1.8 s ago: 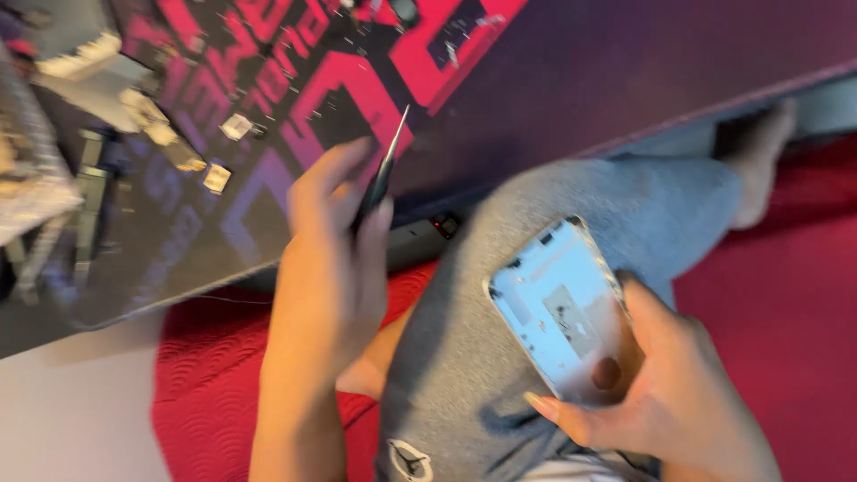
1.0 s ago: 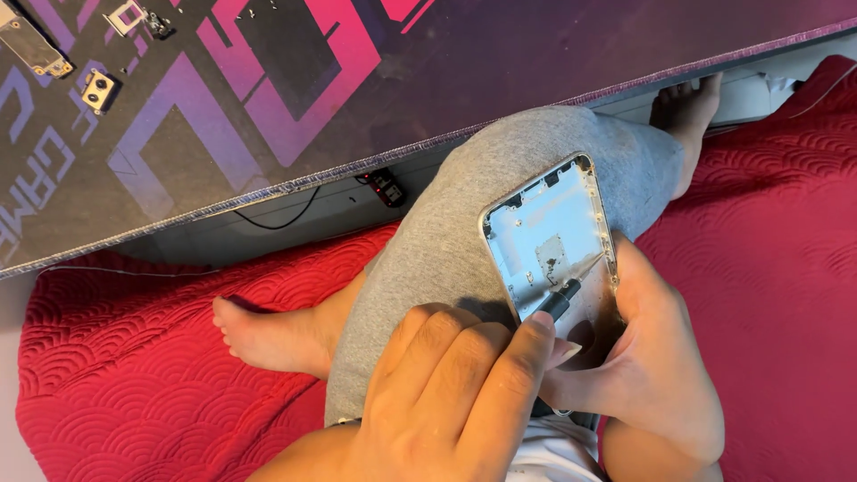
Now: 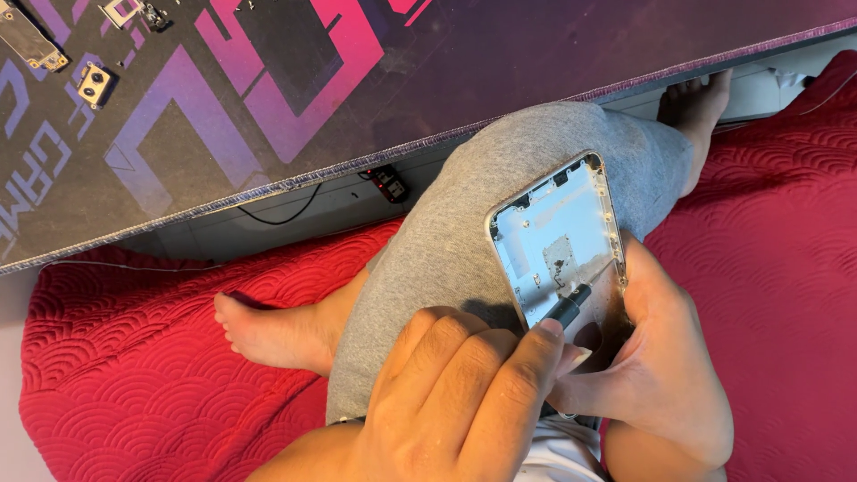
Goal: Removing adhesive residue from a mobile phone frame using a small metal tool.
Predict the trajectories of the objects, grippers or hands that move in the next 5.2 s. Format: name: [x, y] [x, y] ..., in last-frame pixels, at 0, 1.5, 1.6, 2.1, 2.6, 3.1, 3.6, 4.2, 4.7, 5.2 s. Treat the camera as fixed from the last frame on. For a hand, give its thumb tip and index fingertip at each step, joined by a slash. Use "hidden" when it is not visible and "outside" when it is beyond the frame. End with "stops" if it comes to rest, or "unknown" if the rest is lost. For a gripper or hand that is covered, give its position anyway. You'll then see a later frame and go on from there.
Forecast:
silver phone back housing: [562, 261] [563, 258] [564, 261] [560, 262] [551, 263] [542, 271] [541, 269] [549, 275] stops
dark precision screwdriver: [564, 311] [562, 296] [556, 309] [554, 313] [540, 312] [527, 322] [525, 303] [333, 54] [326, 48] [337, 61]
left hand: [574, 344]/[550, 325] [534, 342]/[532, 285] [560, 367]/[535, 293] [551, 377]/[554, 333] [536, 341]/[517, 307] [525, 333]/[504, 325] [532, 323]/[494, 304] [352, 46]/[332, 46] [340, 47]/[328, 43] [347, 57]/[327, 63]
right hand: [530, 364]/[556, 288] [527, 368]/[567, 279] [530, 371]/[567, 278] [519, 372]/[558, 286] [513, 357]/[565, 286] [501, 371]/[558, 283] [499, 357]/[552, 285] [509, 355]/[544, 275] [507, 359]/[538, 263] [503, 355]/[539, 279]

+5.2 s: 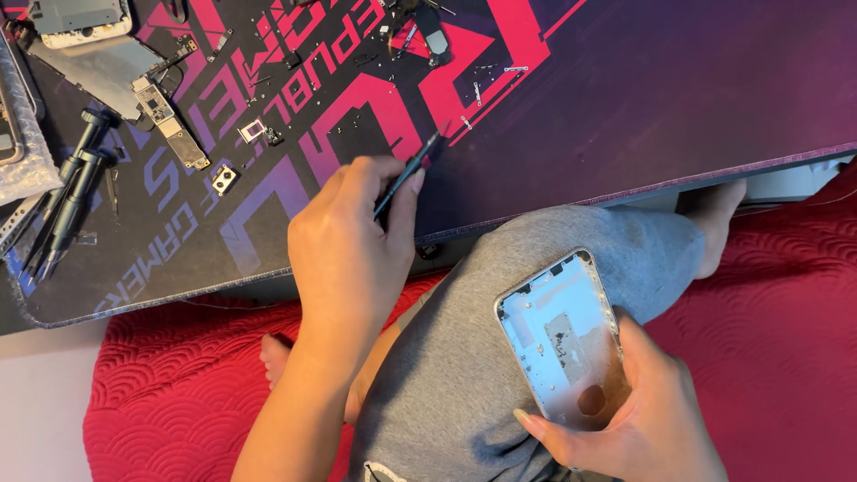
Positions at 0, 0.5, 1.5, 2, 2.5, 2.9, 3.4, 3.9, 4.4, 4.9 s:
silver phone back housing: [565, 344] [544, 352] [556, 344] [559, 342] [551, 344] [563, 343] [584, 343] [602, 325] [600, 318] [600, 317]
dark precision screwdriver: [406, 175] hidden hidden [433, 145] [448, 184] [442, 190] [473, 460] [569, 422] [587, 382] [570, 363]
left hand: [413, 173]/[399, 177] outside [398, 207]/[432, 113] [405, 186]/[435, 100] [474, 185]/[462, 110] [445, 204]/[422, 137] [427, 442]/[455, 431] [556, 437]/[561, 426] [575, 379]/[582, 401] [554, 372]/[567, 372]
right hand: [523, 416]/[559, 348] [508, 413]/[548, 356] [514, 412]/[555, 352] [519, 412]/[563, 354] [515, 416]/[577, 367] [532, 423]/[556, 331] [643, 340]/[618, 327] [642, 306]/[630, 325] [647, 317]/[638, 333] [637, 326]/[645, 322]

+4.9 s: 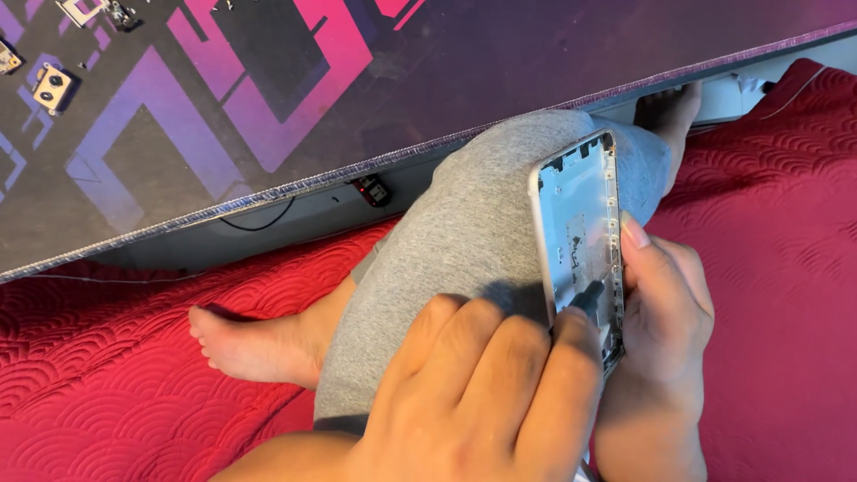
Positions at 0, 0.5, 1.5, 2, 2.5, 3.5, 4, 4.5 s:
silver phone back housing: [578, 244] [582, 236] [614, 246] [608, 251] [586, 242] [574, 246] [573, 244] [558, 243]
dark precision screwdriver: [584, 303] [587, 281] [641, 349] [635, 356] [594, 315] [583, 323] [620, 293] [600, 321]
left hand: [566, 318]/[577, 314] [567, 283]/[572, 306] [604, 320]/[617, 366] [610, 256]/[605, 361] [635, 238]/[601, 350] [606, 263]/[629, 311] [674, 382]/[610, 288] [607, 329]/[575, 325]
right hand: [618, 249]/[629, 244] [634, 231]/[629, 264] [639, 226]/[610, 250] [631, 232]/[615, 269] [632, 243]/[617, 252] [601, 294]/[616, 248] [632, 231]/[628, 268] [615, 247]/[616, 261]

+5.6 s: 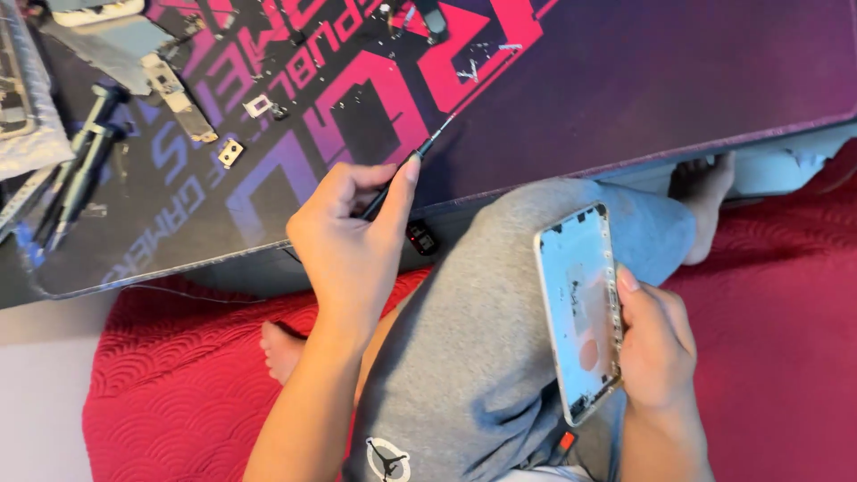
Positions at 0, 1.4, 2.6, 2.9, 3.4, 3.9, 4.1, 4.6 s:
silver phone back housing: [580, 312] [588, 314] [615, 337] [614, 337] [605, 337] [618, 334] [614, 336] [558, 345]
dark precision screwdriver: [395, 181] [418, 142] [95, 176] [101, 181] stops
dark precision screwdriver: [76, 185] [76, 185] [76, 185] [86, 177] [82, 170] [66, 198] [57, 214] [525, 407]
left hand: [407, 167]/[398, 183] [401, 170]/[416, 86] [122, 183]/[68, 176] [120, 180]/[79, 182] [101, 179]/[75, 167] [92, 189]/[104, 185] [102, 226]/[105, 247] [505, 452]/[494, 414]
right hand: [621, 277]/[631, 334] [630, 290]/[635, 316] [661, 300]/[629, 316] [654, 302]/[643, 301] [642, 294]/[620, 294] [644, 320]/[671, 297] [654, 297]/[644, 306] [603, 286]/[600, 355]

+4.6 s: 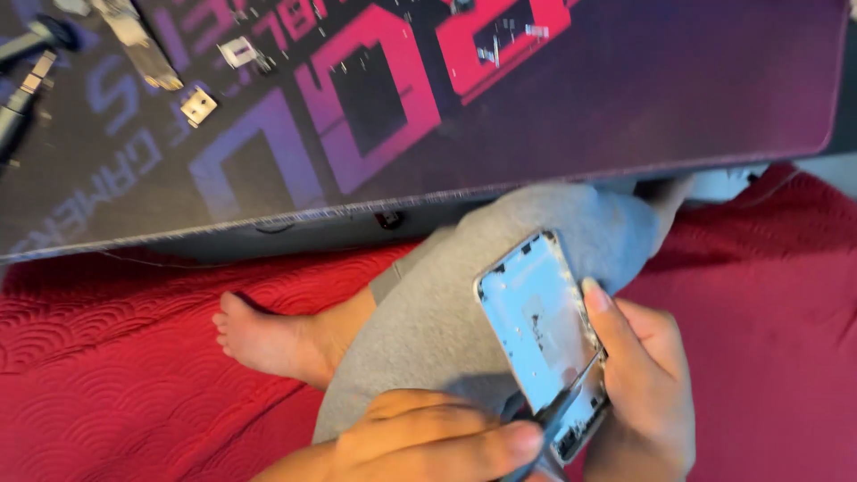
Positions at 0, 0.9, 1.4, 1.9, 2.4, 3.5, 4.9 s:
silver phone back housing: [544, 340] [549, 310] [549, 306] [547, 308] [549, 305] [543, 305] [541, 314]
dark precision screwdriver: [546, 422] [539, 354] [542, 354] [538, 352] [539, 352] [542, 342] [538, 362]
left hand: [519, 467]/[508, 426] [559, 378]/[530, 356] [561, 372]/[535, 361] [556, 372]/[532, 358] [542, 366]/[536, 364] [547, 371]/[540, 340] [553, 378]/[513, 364]
right hand: [593, 285]/[585, 353] [595, 288]/[597, 361] [603, 293]/[591, 331] [593, 286]/[603, 364] [595, 286]/[598, 359] [588, 290]/[600, 353] [595, 278]/[578, 330]

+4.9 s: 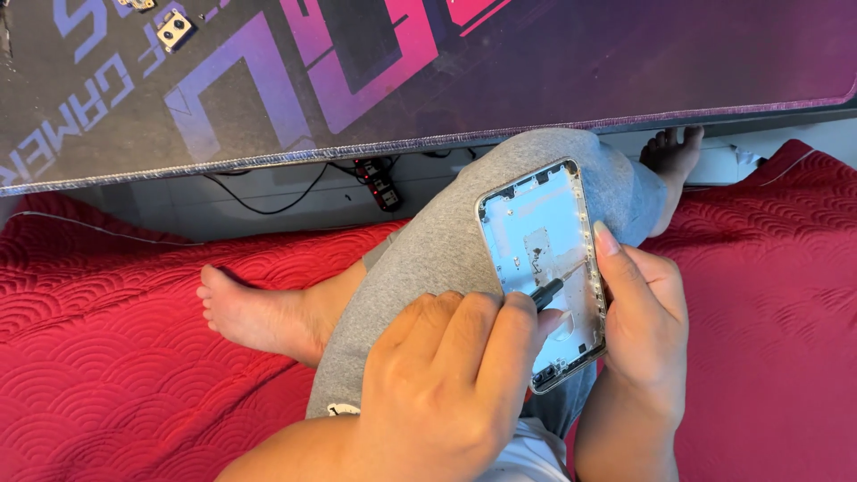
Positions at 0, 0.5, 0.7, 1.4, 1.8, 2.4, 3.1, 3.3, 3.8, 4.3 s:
silver phone back housing: [544, 272] [532, 284] [522, 288] [521, 295] [522, 291] [532, 292] [532, 304] [533, 301] [532, 302] [526, 300]
dark precision screwdriver: [541, 297] [392, 255] [383, 83] [405, 60] [416, 48] [529, 292] [579, 336] [588, 333] [602, 335] outside
left hand: [557, 317]/[513, 308] [457, 213]/[424, 210] [399, 78]/[383, 93] [395, 96]/outside [398, 97]/outside [532, 282]/[536, 241] [544, 283]/[542, 306] [549, 294]/[555, 305] [575, 279]/[557, 304] [415, 6]/outside
right hand: [602, 232]/[584, 287] [594, 242]/[553, 271] [586, 253]/[581, 312] [579, 253]/[573, 312] [581, 253]/[588, 316] [596, 258]/[586, 322] [607, 277]/[585, 269] [625, 256]/[565, 271] [625, 249]/[578, 281] [616, 239]/[553, 306]

